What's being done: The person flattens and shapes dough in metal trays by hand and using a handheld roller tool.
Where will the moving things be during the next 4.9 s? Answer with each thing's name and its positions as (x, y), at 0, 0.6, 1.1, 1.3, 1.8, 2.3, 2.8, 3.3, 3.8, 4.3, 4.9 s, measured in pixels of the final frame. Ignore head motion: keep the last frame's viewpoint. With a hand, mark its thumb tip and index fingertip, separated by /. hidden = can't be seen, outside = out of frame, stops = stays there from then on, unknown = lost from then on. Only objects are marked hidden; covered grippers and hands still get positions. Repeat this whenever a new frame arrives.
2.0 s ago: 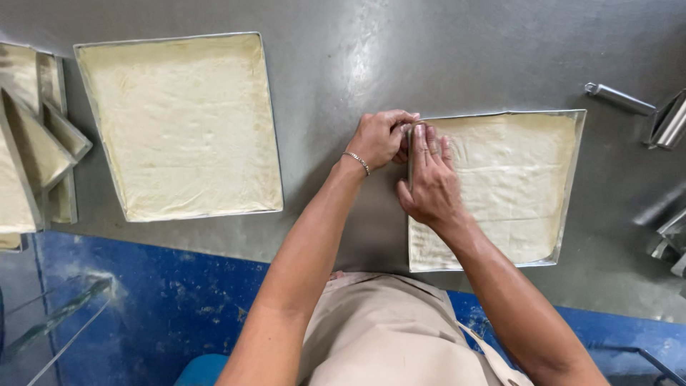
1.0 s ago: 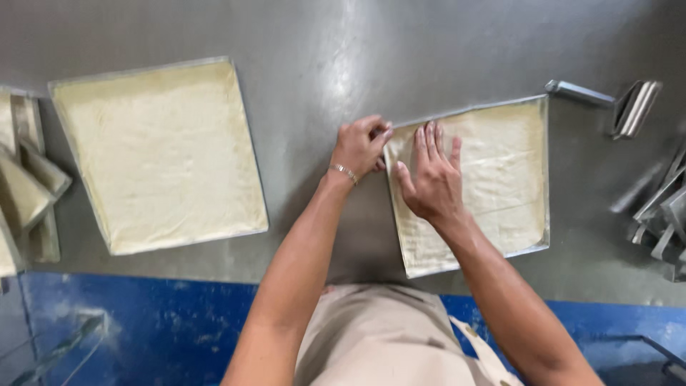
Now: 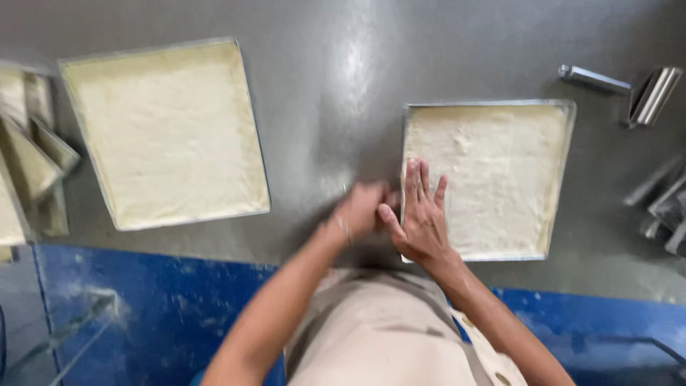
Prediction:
square metal tray of flattened dough: (485, 182) (470, 181) (472, 175) (478, 175) (480, 171) (493, 165) (484, 180) (484, 189) (494, 186) (491, 189) (475, 185)
left hand: (390, 208)/(384, 201) (401, 117)/(404, 120) (401, 110)/(405, 126) (399, 109)/(405, 124) (404, 120)/(414, 117) (403, 128)/(405, 123) (380, 228)/(380, 218) (402, 138)/(412, 135) (394, 141)/(410, 137) (396, 140)/(399, 136) (379, 155)/(382, 153)
right hand: (384, 206)/(417, 162) (375, 185)/(409, 138) (385, 174)/(414, 124) (383, 176)/(410, 122) (405, 231)/(429, 182) (411, 150)/(444, 119) (393, 212)/(411, 173) (396, 200)/(405, 160) (402, 175)/(415, 139) (407, 167)/(426, 139) (440, 189)/(470, 159)

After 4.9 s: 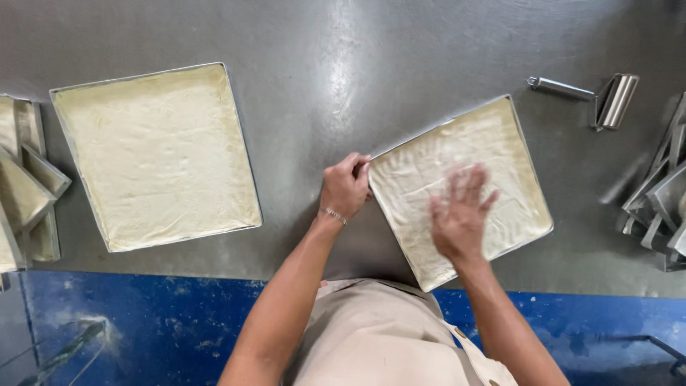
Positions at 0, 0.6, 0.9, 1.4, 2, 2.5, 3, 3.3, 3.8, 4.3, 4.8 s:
square metal tray of flattened dough: (461, 193) (457, 200) (458, 201) (452, 196) (420, 203) (183, 161) (89, 163) stops
square metal tray of creased, flattened dough: hidden hidden hidden hidden hidden (451, 129) (451, 129) (451, 129) (322, 188) (343, 159) (363, 154)
left hand: (370, 164)/(373, 162) (362, 234)/(351, 230) (366, 222)/(362, 225) (363, 220)/(358, 224) (359, 195)/(343, 195) (217, 223)/(207, 216) (279, 227)/(271, 213) (273, 146)/(225, 129) (297, 182)/(249, 171) (316, 178)/(318, 175) (307, 152)/(318, 146)
right hand: (433, 194)/(461, 162) (389, 225)/(406, 187) (424, 219)/(450, 182) (461, 215)/(490, 182) (507, 184)/(489, 184) (264, 86)/(276, 94) (521, 255)/(512, 252) (580, 236)/(569, 232) (424, 240)/(425, 231) (342, 225)/(351, 181) (341, 236)/(342, 181)

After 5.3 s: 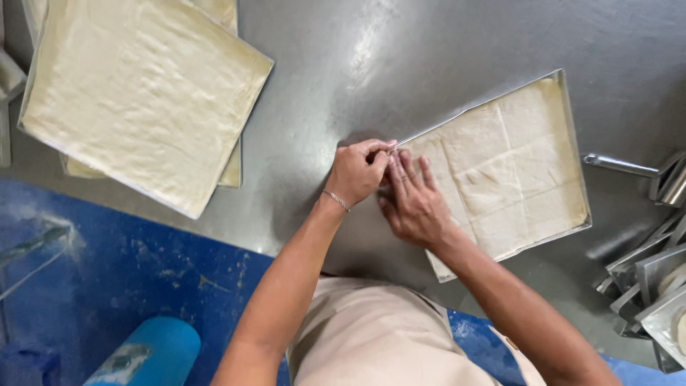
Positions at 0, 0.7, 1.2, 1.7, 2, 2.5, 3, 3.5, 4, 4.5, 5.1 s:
square metal tray of creased, flattened dough: (493, 177) (502, 212) (511, 216) (518, 210) (521, 211) (515, 206) (510, 208) (517, 215) (514, 209) (497, 207) (504, 215)
left hand: (384, 149)/(394, 142) (389, 254)/(381, 253) (426, 143)/(438, 117) (413, 138)/(442, 128) (430, 142)/(434, 127) (397, 228)/(394, 226) (421, 135)/(430, 131) (420, 134)/(437, 134) (407, 171)/(402, 174) (408, 141)/(417, 133) (410, 141)/(422, 135)
right hand: (382, 204)/(393, 160) (395, 254)/(422, 212) (389, 235)/(418, 186) (404, 182)/(439, 138) (415, 177)/(449, 139) (405, 240)/(437, 200) (395, 232)/(427, 183) (396, 196)/(431, 147) (428, 186)/(465, 154) (389, 254)/(412, 207) (390, 198)/(421, 151)

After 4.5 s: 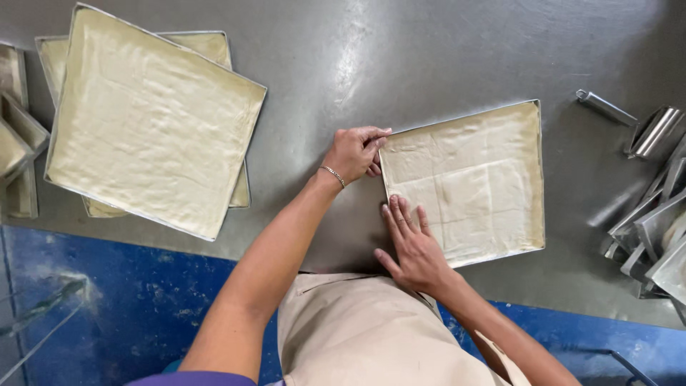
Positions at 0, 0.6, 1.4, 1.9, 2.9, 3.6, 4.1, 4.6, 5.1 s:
square metal tray of creased, flattened dough: (466, 186) (473, 193) (466, 196) (471, 184) (471, 218) (428, 212) (416, 198) (424, 201) (420, 195)
left hand: (385, 141)/(392, 133) (387, 141)/(397, 134) (383, 145)/(389, 140) (386, 147)/(389, 143) (414, 177)/(412, 141) (446, 222)/(454, 177) (457, 233)/(460, 191) (421, 175)/(414, 129) (378, 152)/(350, 110)
right hand: (381, 250)/(397, 202) (374, 196)/(397, 149) (406, 161)/(448, 130) (461, 125)/(514, 102) (405, 235)/(435, 199) (469, 258)/(477, 242) (452, 246)/(454, 228) (452, 244)/(457, 229) (451, 237)/(455, 223)

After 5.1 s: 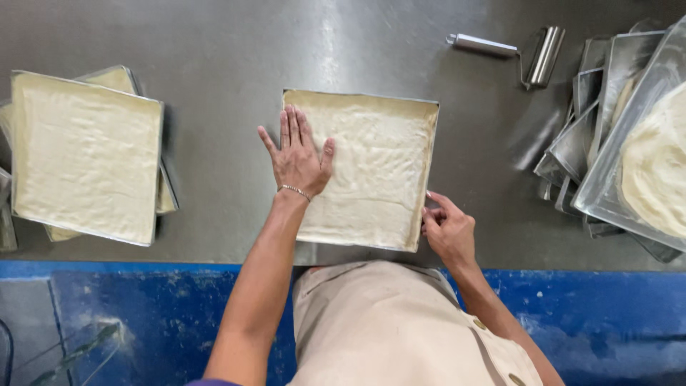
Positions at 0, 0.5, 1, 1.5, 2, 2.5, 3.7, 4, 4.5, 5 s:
square metal tray of creased, flattened dough: (356, 172) (361, 171) (364, 166) (365, 167) (369, 161) (386, 169) (134, 180) stops
square metal tray with round dough: (659, 155) (659, 155) (659, 155) (659, 155) (659, 155) (659, 155) (659, 155) (659, 155) outside (427, 180)
left hand: (329, 142)/(294, 111) (326, 131)/(304, 96) (324, 136)/(302, 101) (330, 203)/(302, 171) (333, 196)/(307, 163) (334, 175)/(303, 155) (226, 194)/(229, 182) (323, 193)/(321, 183) (407, 212)/(407, 202) (346, 167)/(334, 143)
right hand: (424, 209)/(428, 194) (426, 208)/(430, 192) (429, 204)/(433, 188) (389, 214)/(416, 174) (381, 220)/(409, 180) (453, 168)/(471, 167) (528, 239)/(519, 234) (635, 243)/(621, 239) (639, 266)/(633, 265) (511, 206)/(506, 197)

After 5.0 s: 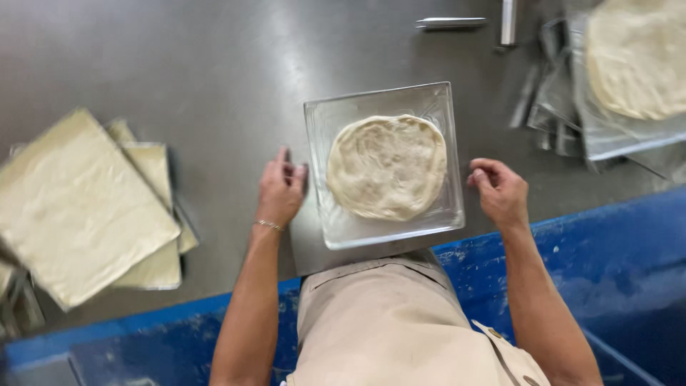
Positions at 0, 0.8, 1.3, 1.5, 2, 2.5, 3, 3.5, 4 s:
square metal tray with round dough: (385, 166) (353, 154) (347, 159) (355, 159) (355, 151) stops
steel handheld dough roller: (488, 21) (488, 21) (387, 156) (377, 197) (454, 173) stops
left hand: (301, 169)/(286, 149) (288, 172)/(259, 148) (274, 155)/(274, 135) (279, 158)/(279, 138) (279, 151)/(278, 133) stops
right hand: (469, 173)/(463, 166) (541, 6)/(524, 41) (425, 180)/(435, 180) (413, 215)/(417, 216) (468, 186)/(468, 199) stops

